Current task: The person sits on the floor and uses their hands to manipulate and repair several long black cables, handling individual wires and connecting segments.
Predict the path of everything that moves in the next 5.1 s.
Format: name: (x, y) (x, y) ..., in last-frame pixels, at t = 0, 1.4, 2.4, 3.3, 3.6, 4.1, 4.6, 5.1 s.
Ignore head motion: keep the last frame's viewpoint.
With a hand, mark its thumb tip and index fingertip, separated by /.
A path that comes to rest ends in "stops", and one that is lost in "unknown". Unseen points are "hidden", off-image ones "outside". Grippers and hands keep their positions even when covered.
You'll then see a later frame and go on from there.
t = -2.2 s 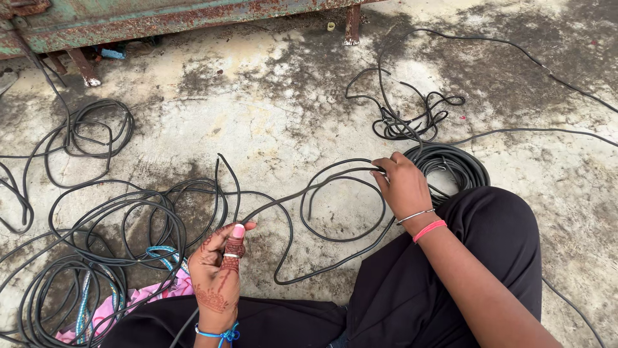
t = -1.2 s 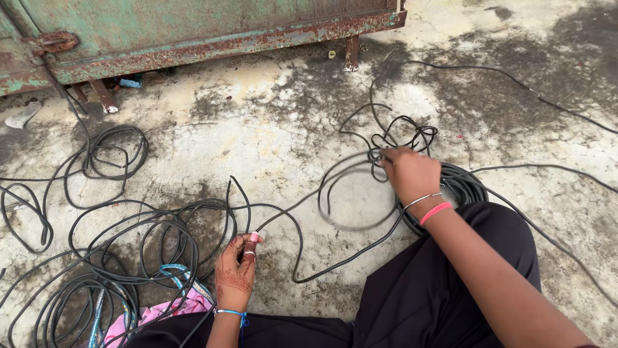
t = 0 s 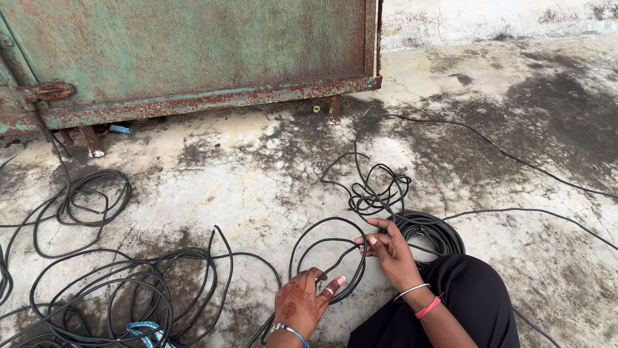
long black cable: (350, 251) (368, 224) (385, 212) (385, 221) (384, 221) (389, 232) (390, 235) (399, 235)
looped black cable: (326, 259) (300, 244) (315, 242) (316, 253) (315, 252) (317, 264) (315, 262) (323, 262)
short thin tangled black cable: (372, 189) (364, 181) (337, 142) (314, 165) (316, 170) (316, 183) (317, 174) (315, 173)
left hand: (334, 285)/(317, 273) (297, 284)/(284, 262) (307, 270)/(297, 259) (307, 277)/(304, 271) (308, 279)/(302, 272) (318, 290)/(307, 287) (321, 291)/(307, 280) (324, 294)/(317, 286)
right hand: (371, 239)/(365, 225) (354, 212)/(362, 174) (325, 158)/(333, 155) (345, 207)/(345, 188) (355, 201)/(357, 198) (358, 211)/(358, 209) (345, 202)/(348, 206) (351, 184)/(351, 190)

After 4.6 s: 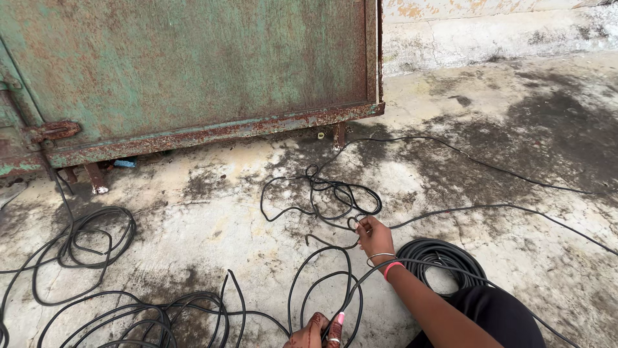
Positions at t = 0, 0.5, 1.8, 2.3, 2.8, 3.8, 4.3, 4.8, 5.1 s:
long black cable: (401, 260) (410, 261) (398, 260) (400, 261) (397, 254) (438, 259) (410, 264) (363, 313) (352, 328)
looped black cable: (325, 292) (333, 291) (332, 289) (330, 291) (329, 288) (339, 294) (325, 288) (316, 288) (281, 297)
left hand: (333, 323)/(318, 311) (336, 326)/(328, 317) (340, 323)/(329, 326) (339, 328)/(329, 326) (334, 327)/(327, 320) (348, 334)/(335, 324) (336, 326)/(328, 315) (321, 325)/(316, 308) (272, 321)/(287, 325)
right hand: (354, 228)/(357, 232) (359, 209)/(358, 215) (365, 208)/(361, 211) (368, 208)/(363, 209) (323, 209)/(307, 197) (453, 204)/(449, 198) (373, 276)/(367, 243) (347, 338)/(352, 318) (353, 333)/(364, 323)

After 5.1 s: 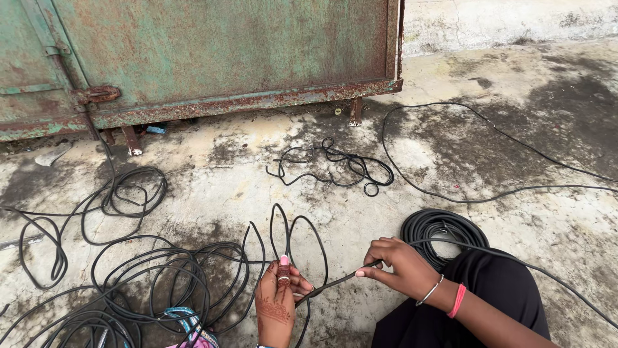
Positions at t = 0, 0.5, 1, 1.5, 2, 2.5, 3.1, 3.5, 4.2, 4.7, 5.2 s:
long black cable: (357, 273) (363, 242) (377, 211) (384, 203) (369, 231) (361, 268) (355, 176) (365, 227) (352, 246) (343, 249) (344, 245)
looped black cable: (295, 246) (271, 249) (284, 245) (336, 262) (321, 239) (307, 217) (330, 263) (263, 225) (259, 191) stops
left hand: (287, 266)/(299, 271) (244, 277)/(256, 276) (249, 282)/(267, 278) (344, 326)/(349, 314) (312, 285)/(320, 286) (289, 279)/(302, 274) (322, 296)/(327, 296) (235, 257)/(249, 259) (333, 322)/(301, 296) (300, 293)/(297, 276) (285, 330)/(294, 304)
right hand: (357, 276)/(368, 271) (379, 245)/(389, 246) (407, 215)/(412, 226) (411, 208)/(416, 223) (391, 232)/(395, 240) (378, 265)/(390, 270) (396, 184)/(396, 197) (389, 222)/(394, 238) (375, 246)/(380, 254) (371, 246)/(383, 249) (381, 235)/(378, 219)

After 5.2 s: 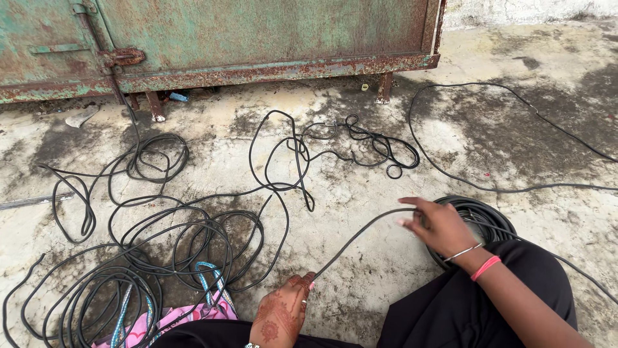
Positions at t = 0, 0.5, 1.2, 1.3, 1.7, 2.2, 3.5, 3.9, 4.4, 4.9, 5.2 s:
long black cable: (362, 230) (362, 239) (366, 211) (369, 214) (403, 232) (422, 224) (369, 244) (414, 248) (379, 220) (363, 272) (360, 267)
left hand: (298, 307)/(308, 283) (270, 257)/(293, 250) (347, 251)/(344, 225) (345, 252)/(347, 230) (342, 266)/(350, 249) (337, 271)/(344, 265) (320, 270)/(326, 256) (335, 283)/(351, 292) (304, 273)/(308, 272) (316, 281)/(308, 273) (343, 280)/(339, 267)
right hand: (402, 223)/(400, 206) (424, 235)/(390, 218) (357, 263)/(354, 215) (366, 245)/(365, 217) (466, 207)/(475, 198) (532, 196)/(545, 192) (403, 247)/(399, 241) (498, 210)/(495, 201) (453, 231)/(447, 204) (418, 266)/(391, 257) (371, 275)/(361, 268)

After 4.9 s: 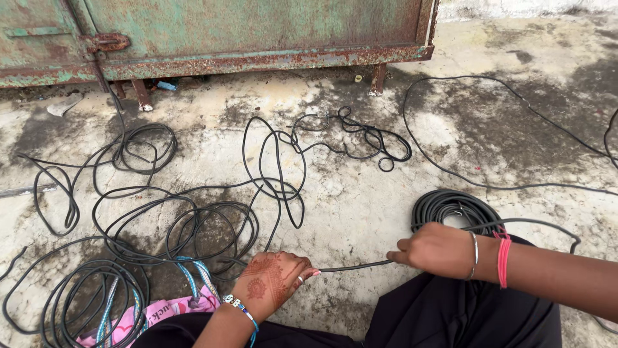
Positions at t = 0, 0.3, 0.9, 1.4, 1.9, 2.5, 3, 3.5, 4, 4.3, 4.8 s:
long black cable: (355, 267) (352, 262) (373, 261) (373, 256) (367, 242) (351, 272) (404, 246) (382, 260) (314, 229) (337, 207) (337, 253)
left hand: (309, 276)/(301, 268) (335, 275)/(332, 262) (312, 276)/(323, 264) (314, 272)/(307, 266) (294, 272)/(307, 249) (311, 285)/(312, 266) (314, 252)/(319, 234) (306, 250)/(311, 235) (231, 221)/(223, 219) (256, 230)/(244, 240) (315, 288)/(318, 277)
right hand: (410, 261)/(384, 252) (363, 270)/(354, 263) (426, 262)/(409, 243) (455, 252)/(421, 231) (460, 248)/(413, 225) (404, 265)/(374, 262) (532, 226)/(508, 215) (434, 252)/(412, 219) (361, 236)/(356, 233) (387, 219)/(377, 210) (344, 276)/(338, 236)

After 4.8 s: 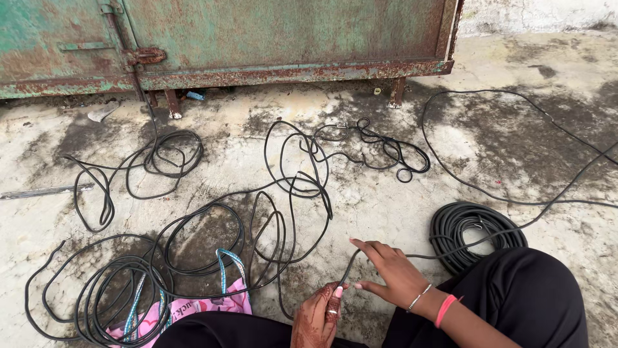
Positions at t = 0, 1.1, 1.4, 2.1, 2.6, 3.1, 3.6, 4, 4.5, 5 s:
long black cable: (353, 258) (290, 236) (318, 211) (376, 192) (358, 238) (385, 196) (356, 216) (334, 253) (335, 262) (331, 261)
left hand: (331, 292)/(334, 281) (276, 279)/(272, 268) (278, 280)/(272, 273) (234, 253)/(215, 243) (318, 270)/(318, 244) (234, 256)/(236, 235) (144, 265)/(143, 242) (226, 293)/(216, 260) (260, 291)/(242, 262) (232, 276)/(229, 276)
right hand: (361, 281)/(355, 241) (276, 279)/(271, 259) (322, 171)/(318, 169) (408, 203)/(408, 197) (382, 245)/(373, 235) (421, 204)/(416, 200) (398, 223)/(391, 218) (363, 262)/(355, 257) (366, 278)/(353, 273) (355, 271)/(349, 264)

